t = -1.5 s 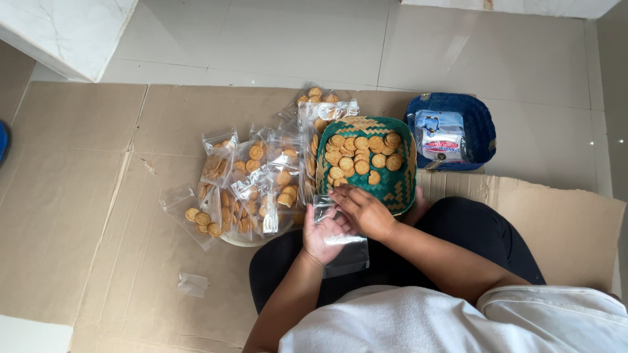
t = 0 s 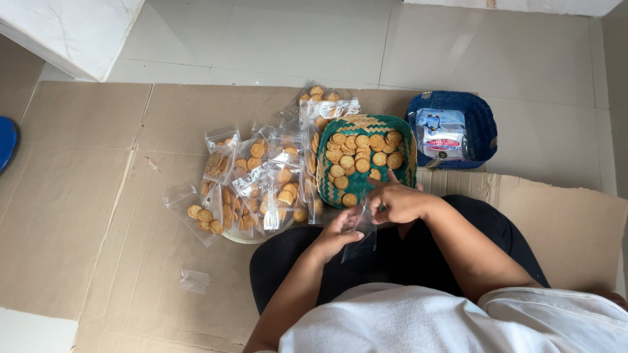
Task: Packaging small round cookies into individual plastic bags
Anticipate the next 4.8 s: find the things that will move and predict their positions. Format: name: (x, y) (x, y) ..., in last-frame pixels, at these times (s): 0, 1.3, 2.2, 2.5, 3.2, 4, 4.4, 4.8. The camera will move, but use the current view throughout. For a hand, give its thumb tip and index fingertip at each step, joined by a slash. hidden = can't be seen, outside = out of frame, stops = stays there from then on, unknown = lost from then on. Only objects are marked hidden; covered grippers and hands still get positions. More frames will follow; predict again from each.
clear zip plastic bag: (359, 231) (341, 209) (338, 208) (344, 215) (348, 222) stops
small round cookie: hidden hidden (386, 159) (375, 159) (363, 177) (345, 220) (348, 228) (348, 230)
small round cookie: hidden hidden (394, 155) (384, 155) (371, 167) (365, 193) (360, 195) (360, 204)
left hand: (363, 235)/(359, 209) (313, 194)/(354, 196) (313, 191)/(347, 193) (319, 195)/(356, 202) (326, 199)/(363, 206) (330, 199)/(363, 206) (353, 225)/(362, 208) (351, 222)/(355, 208)
right hand: (372, 225)/(378, 221) (330, 167)/(332, 150) (390, 158)/(398, 150) (380, 159)/(378, 146) (367, 176)/(363, 167) (360, 190)/(357, 188) (361, 204)/(351, 194) (362, 208)/(351, 199)

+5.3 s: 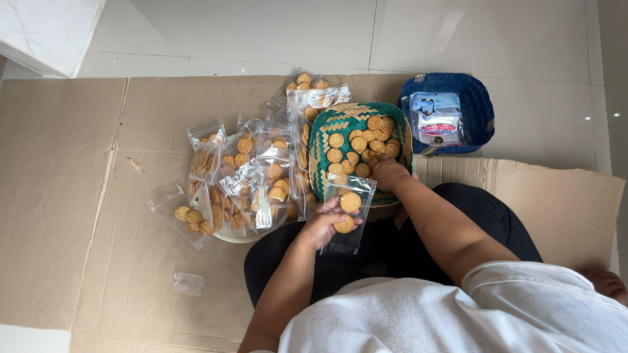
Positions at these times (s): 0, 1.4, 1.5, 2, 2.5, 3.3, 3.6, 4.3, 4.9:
clear zip plastic bag: (346, 214) (346, 212) (346, 212) (347, 215) (345, 217) (352, 203) (351, 202) (342, 202) (346, 202)
small round cookie: hidden (351, 180) (350, 184) (351, 190) (335, 196) (345, 190) (346, 195) (335, 201) (339, 202)
left hand: (345, 219)/(350, 198) (348, 218)/(349, 194) (348, 217)/(349, 194) (350, 216)/(349, 197) (349, 217)/(349, 195) (351, 216)/(346, 198) (351, 212)/(348, 200) stops
right hand: (364, 184)/(370, 166) (347, 178)/(346, 168) (346, 182)/(343, 174) (356, 199)/(340, 186) (349, 197)/(346, 191) (365, 185)/(352, 180) (360, 195)/(345, 184) (361, 167)/(369, 163) (366, 163)/(362, 156)

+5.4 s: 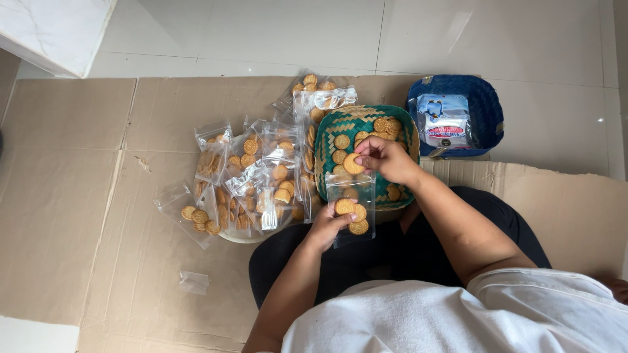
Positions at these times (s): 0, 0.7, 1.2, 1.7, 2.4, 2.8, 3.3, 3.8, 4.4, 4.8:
small round cookie: (357, 213) (358, 217) (353, 220) (353, 220) (355, 224) stops
small round cookie: (354, 164) (362, 198) (355, 200) (356, 199) (360, 203) stops
small round cookie: hidden hidden hidden hidden (362, 155) (362, 157) (361, 169) (366, 163) (366, 172) (363, 185)
right hand: (356, 162)/(355, 153) (357, 197)/(355, 192) (370, 165)/(371, 163) (376, 190)/(378, 181) (365, 157)/(364, 145) (363, 157)/(366, 144) (364, 171)/(366, 164) (367, 162)/(369, 159) (366, 168)/(369, 166) (348, 182)/(350, 176)

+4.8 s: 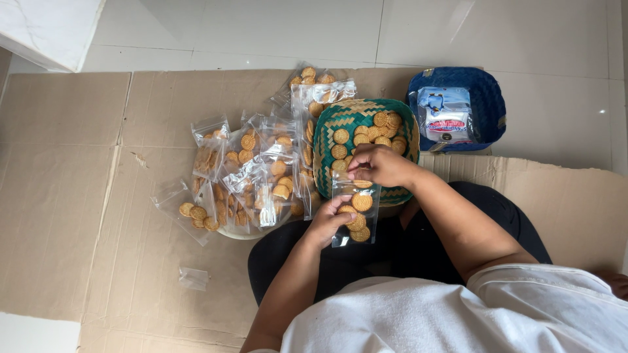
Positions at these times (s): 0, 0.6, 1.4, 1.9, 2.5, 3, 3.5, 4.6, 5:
clear zip plastic bag: (355, 208) (352, 205) (356, 209) (354, 208) (362, 225) (369, 226) (366, 224) (353, 232) (359, 208)
small round cookie: (360, 232) (359, 229) (359, 235) (361, 233) (384, 244) (392, 243) (387, 247) (370, 258) (380, 225)
small round cookie: (356, 222) (355, 219) (353, 228) (355, 226) (373, 238) (379, 239) (376, 241) (359, 251) (369, 221)
small round cookie: (346, 213) (344, 210) (345, 223) (347, 223) (362, 236) (368, 238) (364, 237) (349, 247) (358, 221)
small round cookie: (362, 201) (359, 197) (362, 212) (362, 206) (366, 215) (370, 218) (370, 216) (359, 228) (364, 201)
small round cookie: (362, 180) (350, 179) (346, 202) (344, 203) (349, 217) (354, 221) (353, 217) (339, 223) (348, 204)
left hand: (358, 215)/(357, 197) (355, 209)/(350, 194) (358, 212)/(355, 196) (361, 209)/(357, 199) (353, 199)/(351, 190) (347, 199)/(344, 200) (349, 202)/(351, 198) (351, 224)/(351, 224) (349, 187)/(346, 183)
right hand: (348, 177)/(349, 172) (362, 187)/(359, 178) (363, 207)/(357, 203) (361, 196)/(357, 192) (350, 197)/(346, 190) (350, 197)/(348, 183) (344, 196)/(349, 192) (350, 198)/(353, 198) (340, 180)/(348, 175)

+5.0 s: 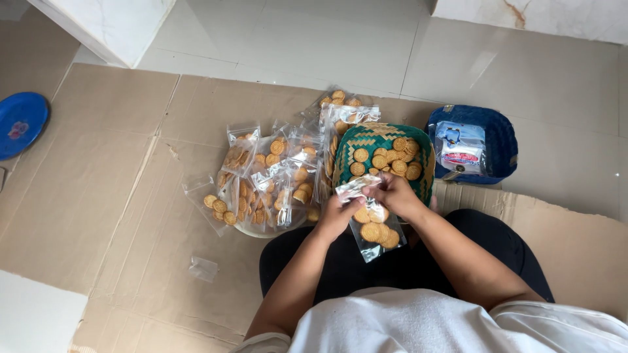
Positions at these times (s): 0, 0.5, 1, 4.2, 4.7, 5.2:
clear zip plastic bag: (372, 220) (366, 219) (314, 182) hidden hidden hidden
small round cookie: (390, 238) (382, 232) (343, 187) hidden hidden hidden
small round cookie: (380, 233) (374, 231) (333, 190) hidden hidden hidden
small round cookie: (370, 231) (366, 231) (322, 196) hidden hidden hidden
small round cookie: (378, 214) (373, 219) (318, 176) hidden hidden hidden
small round cookie: (362, 215) (359, 221) (303, 187) hidden hidden hidden
left hand: (365, 199)/(363, 195) (362, 204)/(364, 207) (282, 182)/(292, 185) unknown
right hand: (358, 192)/(365, 188) (357, 206)/(361, 200) (408, 165)/(405, 168) unknown

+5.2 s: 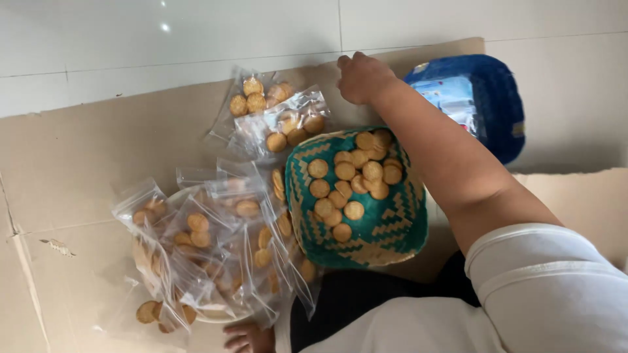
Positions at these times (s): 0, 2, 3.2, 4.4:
right hand: (339, 81)/(342, 66) (311, 160)/(320, 107) (387, 136)/(392, 136) (429, 185)/(434, 184)

